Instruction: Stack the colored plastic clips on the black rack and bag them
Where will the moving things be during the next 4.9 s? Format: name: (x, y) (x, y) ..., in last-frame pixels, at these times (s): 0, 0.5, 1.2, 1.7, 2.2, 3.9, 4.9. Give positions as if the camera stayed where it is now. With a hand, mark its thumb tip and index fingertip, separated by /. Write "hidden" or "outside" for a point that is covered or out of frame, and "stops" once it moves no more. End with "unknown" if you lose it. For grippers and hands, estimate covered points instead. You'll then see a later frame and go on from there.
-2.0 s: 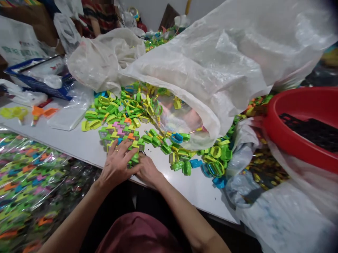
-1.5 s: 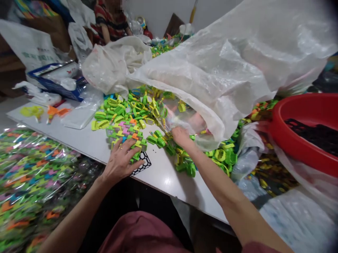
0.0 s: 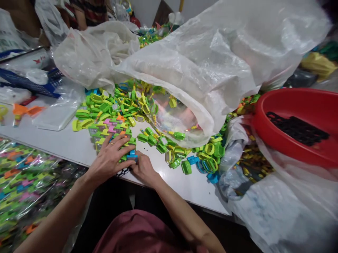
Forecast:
blue plastic clip: (132, 155) (130, 150) (122, 145) stops
yellow plastic clip: hidden hidden (132, 124) (137, 159) (136, 148) hidden hidden
left hand: (134, 158)/(135, 147) (133, 153)/(135, 144) (121, 157)/(124, 149) (119, 159)/(123, 150) (128, 159)/(129, 146) (136, 151)/(142, 141) (106, 143)/(105, 133)
right hand: (130, 162)/(128, 159) (129, 157)/(127, 151) (138, 131)/(141, 134) (139, 153)/(135, 153) (127, 156)/(129, 155) (180, 106)/(176, 100) (154, 161)/(149, 161)

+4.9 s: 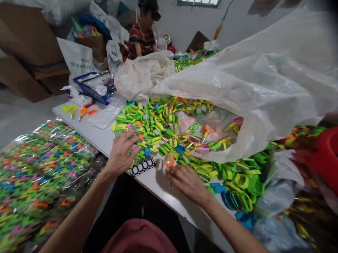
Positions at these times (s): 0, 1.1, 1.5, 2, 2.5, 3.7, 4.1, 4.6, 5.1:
orange plastic clip: (169, 160) (139, 176) (138, 173) (135, 168) stops
blue plastic clip: (180, 150) (180, 150) (180, 150) (182, 148) (180, 150) (140, 165) stops
green plastic clip: hidden hidden hidden hidden hidden hidden (170, 162) (168, 187) (157, 185)
left hand: (138, 146)/(139, 138) (148, 148)/(149, 141) (143, 160)/(149, 155) (136, 156)/(142, 150) (139, 155)/(143, 151) (145, 166)/(147, 159) (147, 169)/(148, 161) (158, 180)/(167, 175) (146, 178)/(158, 168)
right hand: (175, 175)/(169, 174) (138, 173)/(137, 171) (159, 163)/(155, 160) (188, 158)/(187, 154) (180, 159)/(181, 160) (137, 172)/(136, 169) (171, 166)/(172, 159) (172, 183)/(168, 174) (168, 187)/(164, 184)

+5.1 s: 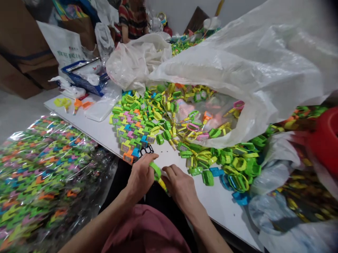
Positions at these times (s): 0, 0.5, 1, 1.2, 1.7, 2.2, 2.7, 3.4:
green plastic clip: (156, 171) (150, 172) (151, 153) (151, 148) (146, 155) (146, 151) hidden hidden
orange plastic clip: (207, 117) (207, 117) (207, 117) (207, 117) (207, 117) (212, 110) (155, 153) (148, 152)
left hand: (146, 166)/(158, 156) (142, 166)/(153, 155) (144, 154)/(143, 134) (150, 158)/(148, 142) (145, 154)/(147, 148) (143, 145)/(145, 135) (154, 156)/(156, 144) (153, 154)/(155, 143)

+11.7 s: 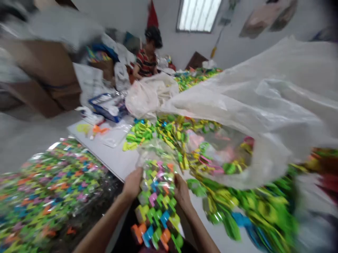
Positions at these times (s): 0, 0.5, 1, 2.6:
black rack with stacked clips: (157, 207) (161, 226) (166, 250) hidden
orange plastic clip: (138, 233) outside outside hidden
blue plastic clip: (148, 235) outside outside hidden
green plastic clip: (157, 237) outside outside hidden
orange plastic clip: (166, 239) outside outside hidden
clear plastic bag: (157, 165) (154, 154) (162, 177) (150, 213)
left hand: (149, 185)/(150, 181) (117, 141)/(118, 137) (151, 195)/(152, 196) (110, 149)/(110, 154)

